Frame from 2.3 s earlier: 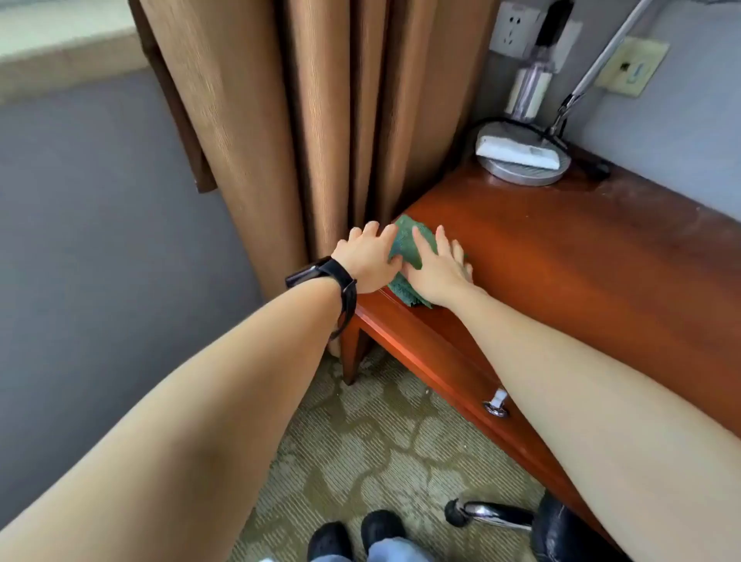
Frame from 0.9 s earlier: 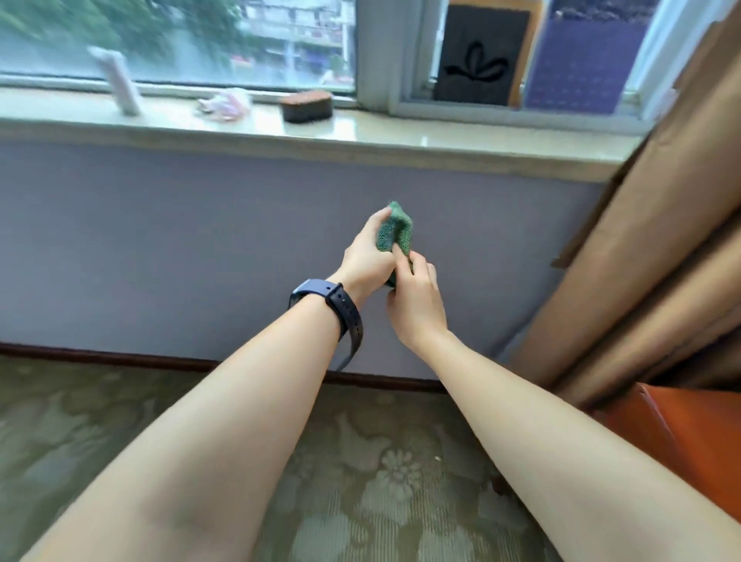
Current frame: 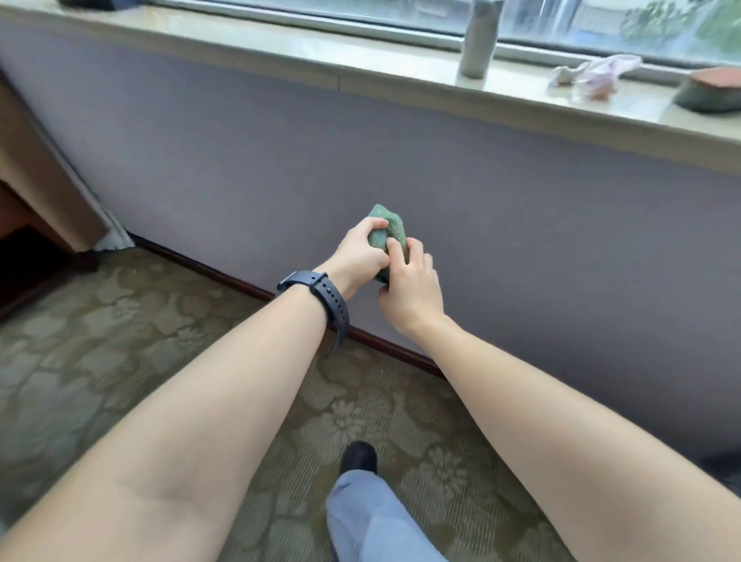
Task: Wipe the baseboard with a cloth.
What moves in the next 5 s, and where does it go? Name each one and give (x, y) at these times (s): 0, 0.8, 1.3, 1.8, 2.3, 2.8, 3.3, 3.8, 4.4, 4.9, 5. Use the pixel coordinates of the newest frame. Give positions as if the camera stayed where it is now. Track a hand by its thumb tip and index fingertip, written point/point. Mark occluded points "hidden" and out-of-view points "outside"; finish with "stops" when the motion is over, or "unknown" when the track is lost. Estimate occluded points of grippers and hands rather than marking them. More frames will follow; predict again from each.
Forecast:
green cloth: (387, 235) (359, 258) (358, 308) (357, 331) (358, 333) (357, 336) (353, 333) (338, 328) (366, 340) (341, 330) (338, 329)
left hand: (382, 263)/(387, 227) (358, 264)/(363, 249) (352, 316)/(361, 300) (352, 335)/(357, 323) (346, 342)/(351, 335) (350, 342)/(352, 339) (341, 344)/(353, 336) (326, 344)/(338, 332) (354, 351)/(366, 339) (330, 338)/(342, 329) (327, 335)/(338, 328)
right hand: (392, 286)/(392, 240) (366, 276)/(364, 252) (363, 323)/(362, 301) (363, 350)/(357, 330) (371, 357)/(360, 341) (362, 346)/(363, 345) (360, 344)/(353, 333) (344, 336)/(339, 329) (381, 354)/(373, 346) (354, 344)/(349, 338) (350, 344)/(346, 338)

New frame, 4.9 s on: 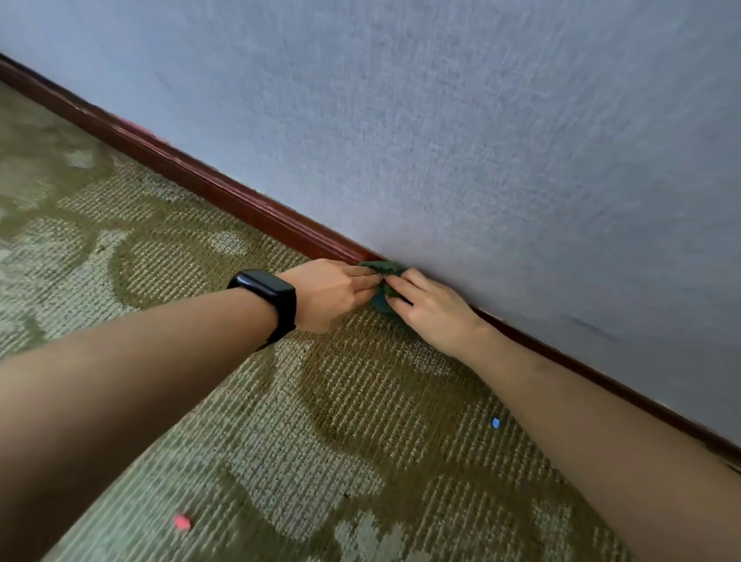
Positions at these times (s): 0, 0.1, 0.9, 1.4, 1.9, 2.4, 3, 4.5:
green cloth: (383, 282) (375, 276) (339, 261) (341, 259) (266, 217) (271, 213) (213, 188) (161, 151)
left hand: (350, 303)/(385, 278) (341, 292)/(376, 274) (293, 272)/(329, 256) (298, 271)/(328, 254) (225, 228)/(254, 220) (231, 217)/(258, 226) (180, 194)/(207, 193) (156, 194)/(157, 161)
right hand: (417, 326)/(405, 307) (406, 324)/(396, 306) (378, 301)/(357, 280) (373, 296)/(355, 275) (284, 253)/(277, 239) (288, 256)/(275, 239) (225, 220)/(214, 203) (175, 193)/(166, 176)

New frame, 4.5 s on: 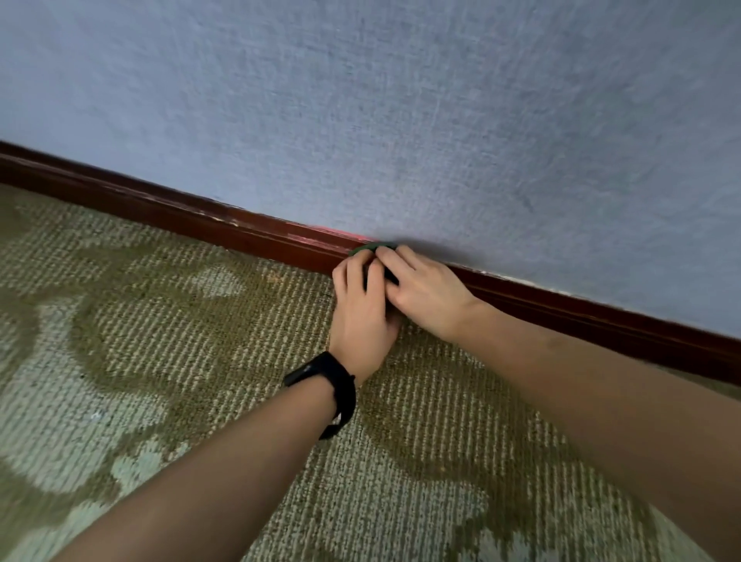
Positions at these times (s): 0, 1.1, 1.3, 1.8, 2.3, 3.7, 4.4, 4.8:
green cloth: (376, 257) (308, 243) (373, 261) (321, 230) (422, 254) (398, 247) (305, 223) (406, 250)
left hand: (386, 314)/(378, 271) (327, 275)/(314, 247) (379, 305)/(379, 272) (324, 270)/(316, 235) (417, 308)/(418, 275) (385, 295)/(389, 265) (298, 261)/(299, 236) (386, 290)/(394, 266)
right hand: (412, 307)/(398, 289) (341, 267)/(318, 248) (412, 289)/(401, 283) (343, 259)/(315, 233) (456, 288)/(436, 277) (441, 292)/(413, 272) (333, 255)/(307, 234) (440, 294)/(412, 272)

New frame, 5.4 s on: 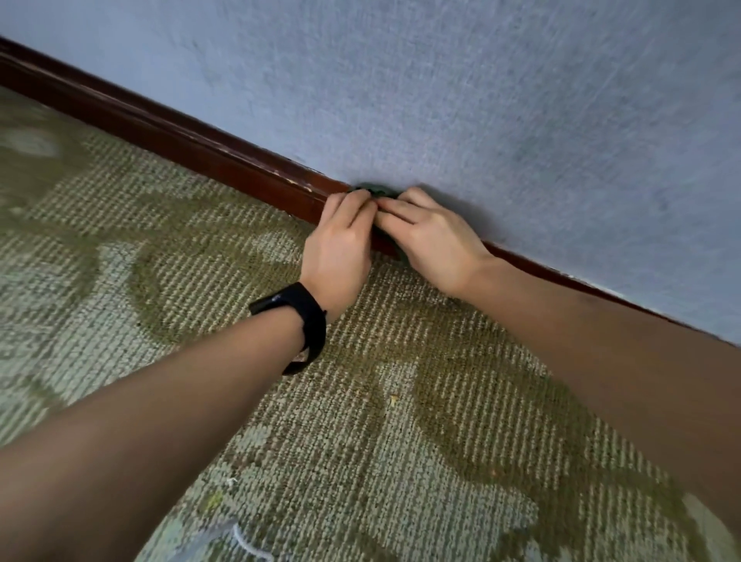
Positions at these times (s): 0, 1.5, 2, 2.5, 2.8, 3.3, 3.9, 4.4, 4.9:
green cloth: (376, 195) (385, 210) (323, 186) (353, 199) (321, 185) (213, 137) (271, 165) (199, 134) (284, 173)
left hand: (360, 228)/(364, 208) (372, 237)/(375, 237) (304, 230)/(309, 209) (347, 228)/(350, 211) (314, 229)/(316, 204) (198, 179)/(204, 149) (244, 187)/(261, 181) (179, 159)/(194, 155) (254, 189)/(273, 189)
right hand: (402, 234)/(375, 209) (432, 267)/(402, 242) (357, 257)/(346, 241) (391, 261)/(378, 247) (348, 215)/(339, 213) (232, 161)/(217, 151) (325, 224)/(294, 198) (228, 165)/(202, 147) (328, 226)/(300, 205)

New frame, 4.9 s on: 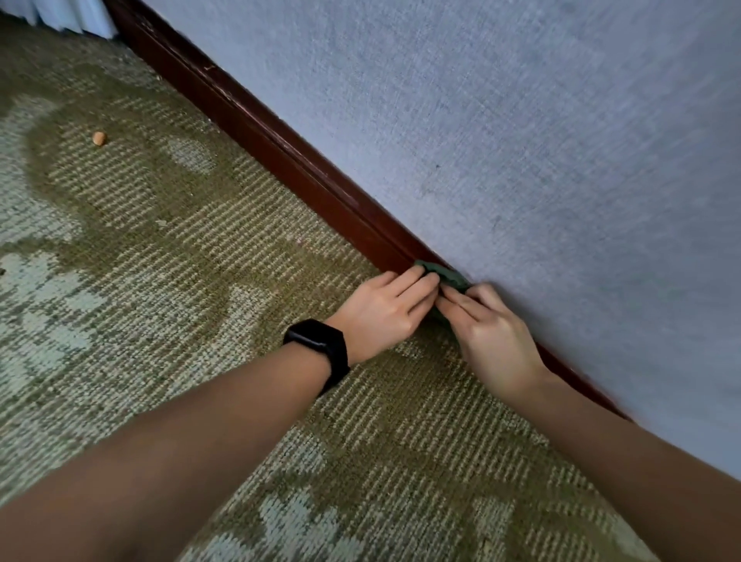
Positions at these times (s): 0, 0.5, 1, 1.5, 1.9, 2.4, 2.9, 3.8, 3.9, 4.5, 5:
green cloth: (443, 280) (367, 212) (367, 214) (369, 209) (351, 195) (306, 156) (309, 168) (276, 144) (260, 130) (159, 46) (183, 63)
left hand: (419, 294)/(427, 291) (334, 232)/(347, 224) (340, 232)/(348, 229) (362, 223)/(365, 208) (320, 215)/(330, 212) (274, 174)/(291, 171) (270, 179)/(293, 190) (247, 162)/(262, 163) (225, 144)/(242, 145) (112, 60)/(135, 53) (155, 83)/(163, 73)
right hand: (466, 341)/(446, 313) (384, 246)/(361, 222) (384, 283)/(368, 257) (385, 250)/(368, 221) (359, 244)/(350, 242) (311, 202)/(307, 198) (322, 196)/(320, 195) (289, 163)/(285, 162) (284, 167)/(270, 147) (171, 56)/(161, 40) (199, 91)/(190, 63)

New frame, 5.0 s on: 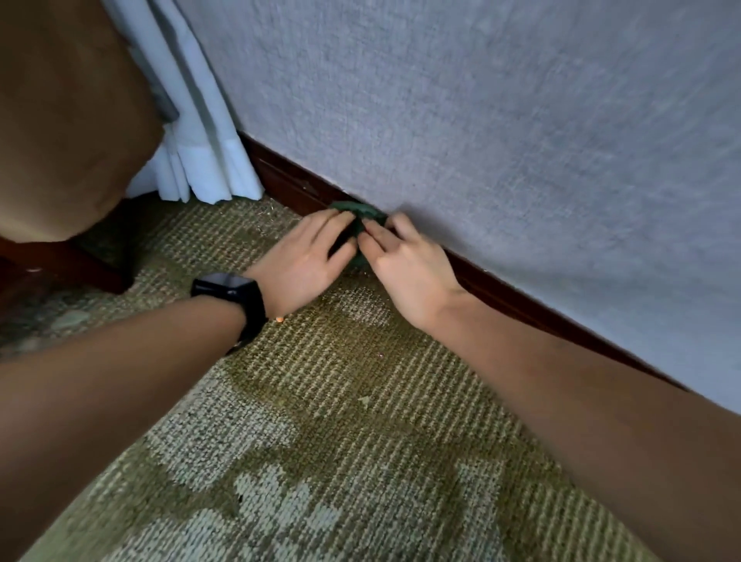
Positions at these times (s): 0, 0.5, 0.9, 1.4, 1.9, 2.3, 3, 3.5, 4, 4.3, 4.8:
green cloth: (357, 225) (478, 291) (356, 222) (271, 170) (344, 209) (520, 312) (602, 368) (431, 266) (353, 220) (357, 226) (285, 183)
left hand: (329, 250)/(334, 236) (443, 307)/(450, 302) (326, 242)/(333, 237) (260, 180)/(262, 148) (306, 255)/(320, 234) (498, 333)/(488, 324) (569, 385)/(572, 382) (406, 271)/(411, 275) (333, 225)/(336, 225) (311, 247)/(336, 231) (239, 206)/(264, 187)
right hand: (383, 253)/(364, 222) (516, 334)/(484, 320) (375, 244)/(357, 240) (281, 182)/(276, 181) (366, 232)/(351, 217) (564, 370)/(521, 354) (650, 407)/(604, 388) (456, 296)/(440, 290) (370, 239)/(352, 217) (384, 269)/(376, 248) (311, 200)/(300, 187)

